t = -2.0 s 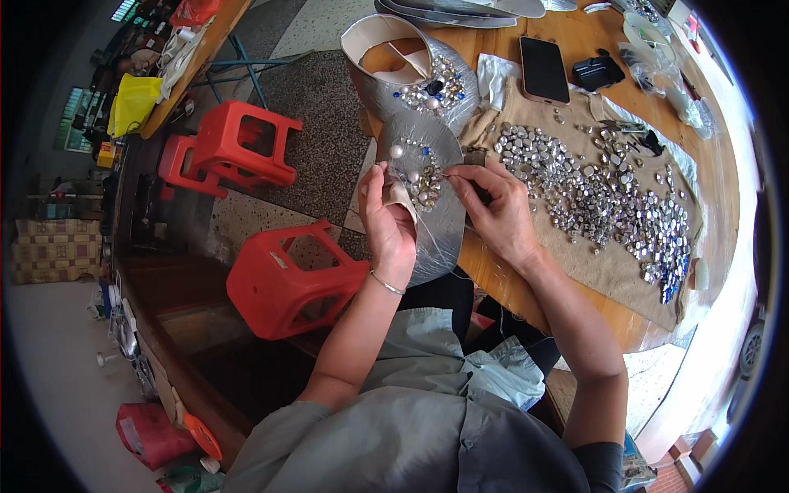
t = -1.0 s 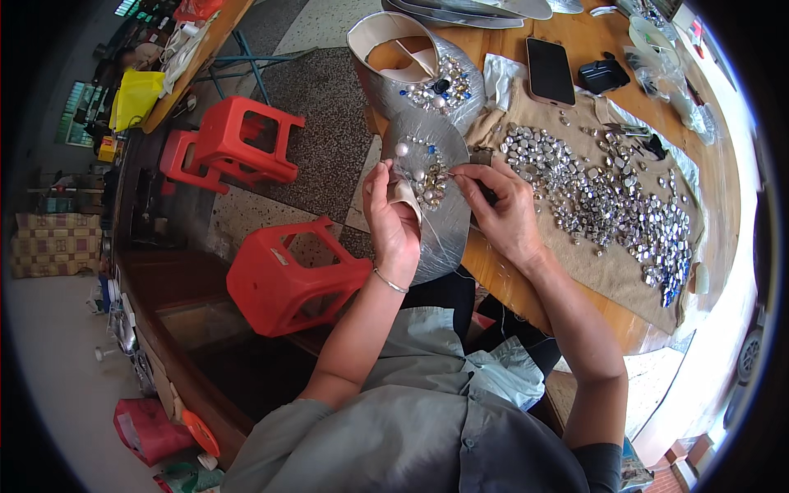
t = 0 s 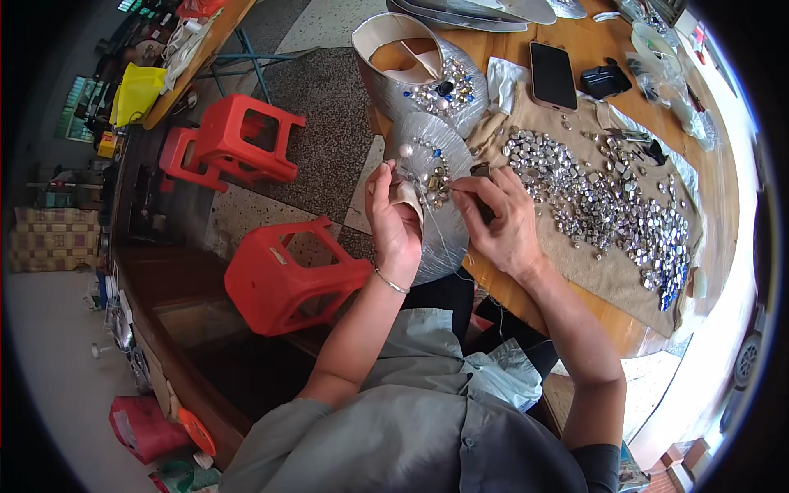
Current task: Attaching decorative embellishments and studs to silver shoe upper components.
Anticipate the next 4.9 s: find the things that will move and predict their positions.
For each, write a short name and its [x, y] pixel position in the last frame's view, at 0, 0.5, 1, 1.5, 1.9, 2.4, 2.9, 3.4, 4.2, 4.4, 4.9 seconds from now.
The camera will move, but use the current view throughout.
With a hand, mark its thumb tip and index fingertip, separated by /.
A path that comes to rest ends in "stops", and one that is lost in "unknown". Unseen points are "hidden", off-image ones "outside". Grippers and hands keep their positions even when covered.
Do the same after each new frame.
silver shoe upper with pearls and rhinestones: [433, 189] [434, 190] [433, 191] [433, 191] [433, 192] [433, 192] [426, 202] [445, 322] [425, 404] stops
sewing needle with white thread: [449, 187] [451, 184] [450, 185] [450, 185] [450, 185] [450, 186] [458, 173] [518, 333] [441, 396] stops
left hand: [381, 168]/[387, 164] [381, 168]/[387, 164] [382, 168]/[387, 165] [381, 167]/[388, 166] [381, 167]/[389, 165] [381, 167]/[389, 165] [371, 178]/[376, 174] [409, 300]/[423, 285] [414, 393]/[431, 381] [412, 385]/[430, 377] [412, 387]/[430, 380]
right hand: [463, 196]/[463, 188] [467, 202]/[462, 191] [467, 200]/[460, 184] [468, 199]/[462, 186] [469, 198]/[461, 186] [469, 199]/[460, 187] [477, 191]/[469, 176] [521, 357]/[521, 337] [461, 410]/[456, 413] [461, 408]/[455, 411] [461, 408]/[451, 408]

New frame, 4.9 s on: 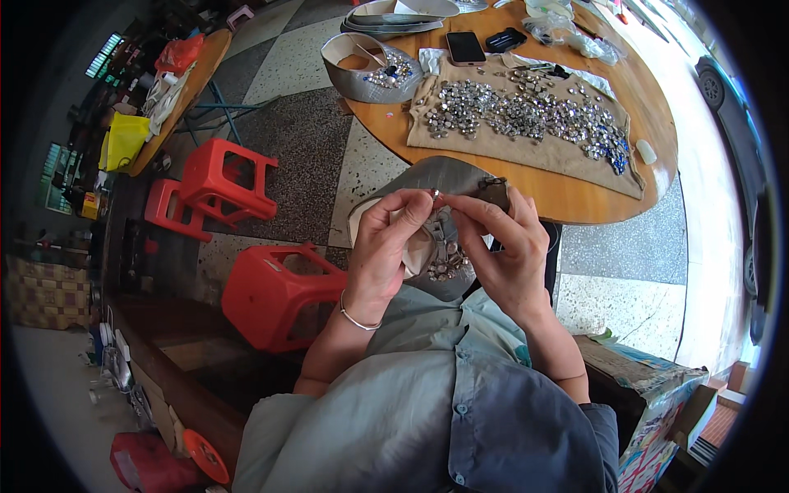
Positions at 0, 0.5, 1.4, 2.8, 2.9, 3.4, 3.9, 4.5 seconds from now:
silver shoe upper with pearls and rhinestones: [436, 224] [416, 192] [383, 181] [414, 200] [403, 194] [416, 203] [421, 215] [424, 216]
sewing needle with white thread: [443, 196] [448, 200] [451, 209] [455, 219] [437, 229] [452, 243] [460, 217] [447, 219]
left hand: [417, 199]/[431, 194] [434, 203]/[437, 196] [448, 220]/[445, 210] [422, 200]/[395, 179] [415, 200]/[398, 184] [432, 205]/[405, 175] [441, 220]/[411, 181] [439, 231]/[416, 180]
right hand: [469, 220]/[457, 201] [465, 221]/[459, 200] [465, 217]/[462, 202] [475, 213]/[467, 222] [455, 227]/[448, 236] [465, 254]/[460, 259] [472, 223]/[470, 220] [460, 227]/[456, 224]

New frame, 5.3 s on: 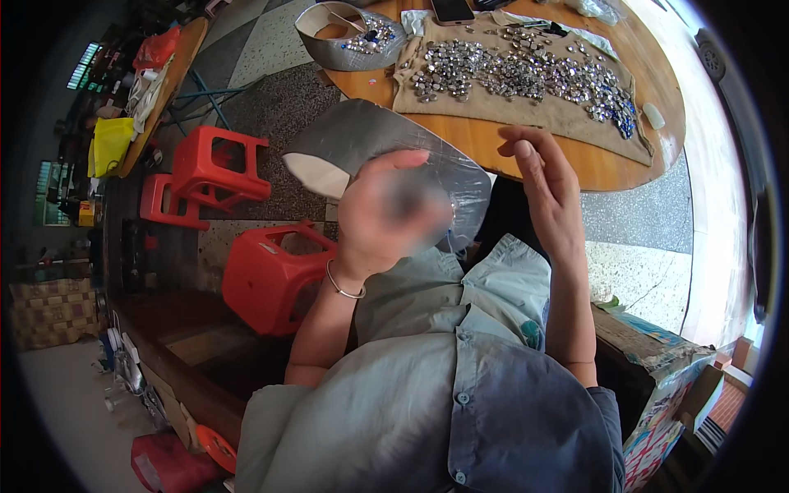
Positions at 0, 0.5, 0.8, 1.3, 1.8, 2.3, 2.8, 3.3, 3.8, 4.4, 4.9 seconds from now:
silver shoe upper with pearls and rhinestones: [409, 166] [436, 193] [381, 176] [236, 199] [248, 194] [385, 185] [413, 200] [427, 208] [429, 208] [435, 215] [428, 210]
sewing needle with white thread: [466, 149] [483, 126] [633, 141] [583, 146] [509, 158] [415, 180] hidden hidden hidden hidden hidden
left hand: [442, 211]/[420, 159] [452, 228]/[427, 159] [364, 169]/[348, 139] [212, 185]/[214, 175] [231, 186]/[228, 166] [407, 192]/[396, 158] [407, 190]/[396, 164] [424, 208]/[405, 149] [427, 206]/[416, 169] [436, 220]/[429, 186] [434, 216]/[422, 188]
right hand: [515, 146]/[500, 132] [503, 126]/[488, 129] [653, 140]/[656, 145] [735, 270]/[730, 266] [705, 172]/[704, 156] [442, 187]/[431, 168] [455, 226]/[436, 204] [457, 198]/[440, 191] [460, 222]/[455, 196] [462, 228]/[459, 210] [468, 227]/[461, 209]

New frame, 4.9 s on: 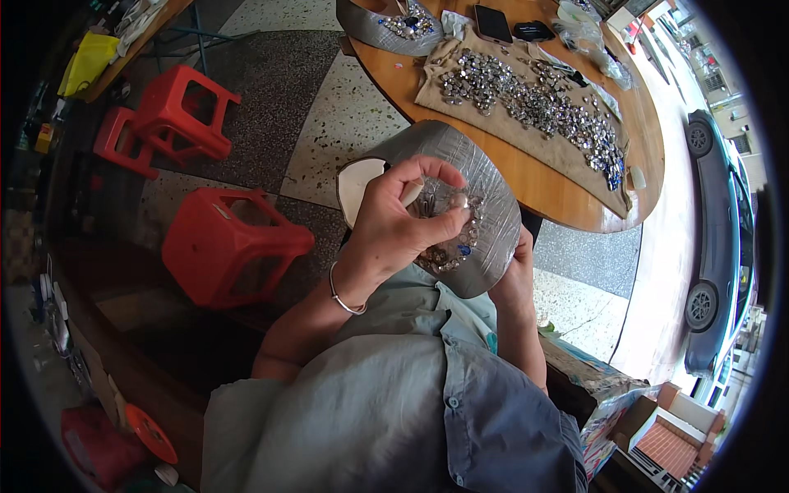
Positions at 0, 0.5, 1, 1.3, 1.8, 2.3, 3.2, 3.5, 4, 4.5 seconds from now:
silver shoe upper with pearls and rhinestones: [456, 207] [440, 192] [435, 208] [420, 193] [232, 156] [276, 138] [427, 205] [430, 206] [440, 213] [443, 207]
sewing needle with white thread: hidden hidden [566, 168] [450, 202] hidden hidden [443, 173] [447, 176] [453, 174] [467, 184]
left hand: [462, 214]/[455, 184] [456, 205]/[447, 176] [461, 225]/[455, 191] [455, 212]/[447, 178] [234, 142]/[222, 130] [277, 126]/[261, 107] [409, 169]/[409, 145] [413, 174]/[412, 148] [423, 178]/[426, 158] [447, 193]/[427, 162]
right hand: [477, 232]/[473, 213] [510, 200]/[513, 174] [584, 179]/[576, 174] [480, 202]/[478, 197] [712, 285]/[712, 279] [684, 248]/[684, 228] [466, 198]/[460, 178] [467, 200]/[463, 182] [469, 194]/[468, 179] [481, 200]/[482, 190]

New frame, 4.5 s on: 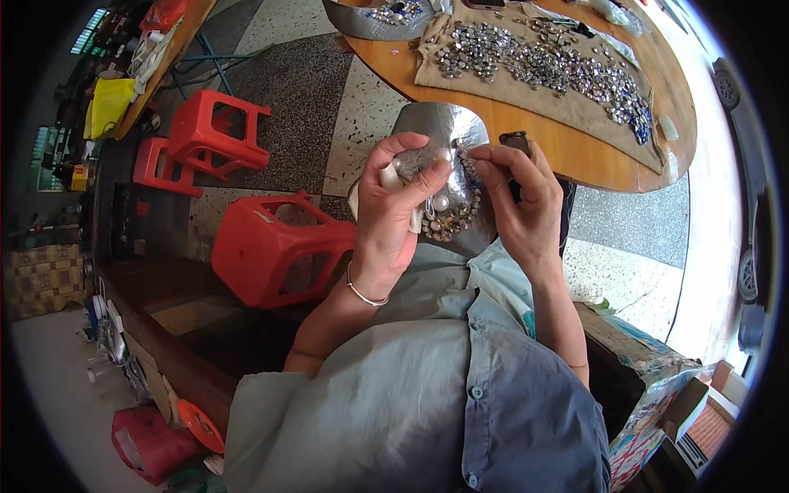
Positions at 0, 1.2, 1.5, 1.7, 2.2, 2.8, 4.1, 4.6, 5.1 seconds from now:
silver shoe upper with pearls and rhinestones: [444, 179] [432, 165] [399, 148] [421, 145] [482, 183] [473, 182] [499, 238] [237, 157] [285, 144]
sewing needle with white thread: [467, 153] [478, 160] [473, 158] hidden hidden hidden [532, 164] hidden hidden
left hand: [443, 164]/[422, 138] [463, 182]/[444, 152] [457, 176]/[450, 161] [460, 180]/[447, 160] [471, 193]/[456, 164] [462, 188]/[447, 168] [471, 271]/[463, 266] [211, 138]/[218, 138] [268, 109]/[275, 89]
right hand: [485, 167]/[483, 156] [499, 177]/[495, 164] [491, 169]/[490, 159] [493, 170]/[500, 150] [508, 168]/[489, 154] [507, 157]/[481, 154] [547, 120]/[541, 124] unknown

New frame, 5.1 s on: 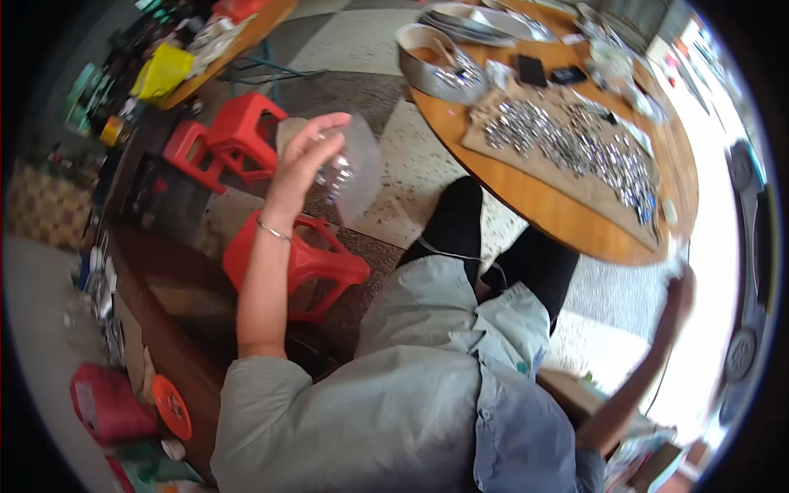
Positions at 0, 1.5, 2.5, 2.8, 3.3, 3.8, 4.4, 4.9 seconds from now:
silver shoe upper with pearls and rhinestones: [343, 166] [478, 251] [479, 256] [472, 256] [459, 245] [353, 192] [361, 184] [465, 216]
sewing needle with white thread: hidden hidden hidden hidden [481, 249] [688, 249] [625, 218] [578, 178]
left hand: [338, 134]/[345, 119] [481, 252]/[475, 190] [485, 250]/[483, 203] [476, 258]/[477, 201] [474, 259]/[473, 206] [357, 187]/[351, 155] [359, 176]/[352, 157] [455, 199]/[458, 192]
right hand: [681, 279]/[678, 264] [495, 261]/[484, 247] [482, 272]/[500, 243] [480, 267]/[484, 248] [498, 251]/[494, 239] [700, 257]/[702, 254] [625, 223]/[626, 214] [581, 184]/[583, 181]

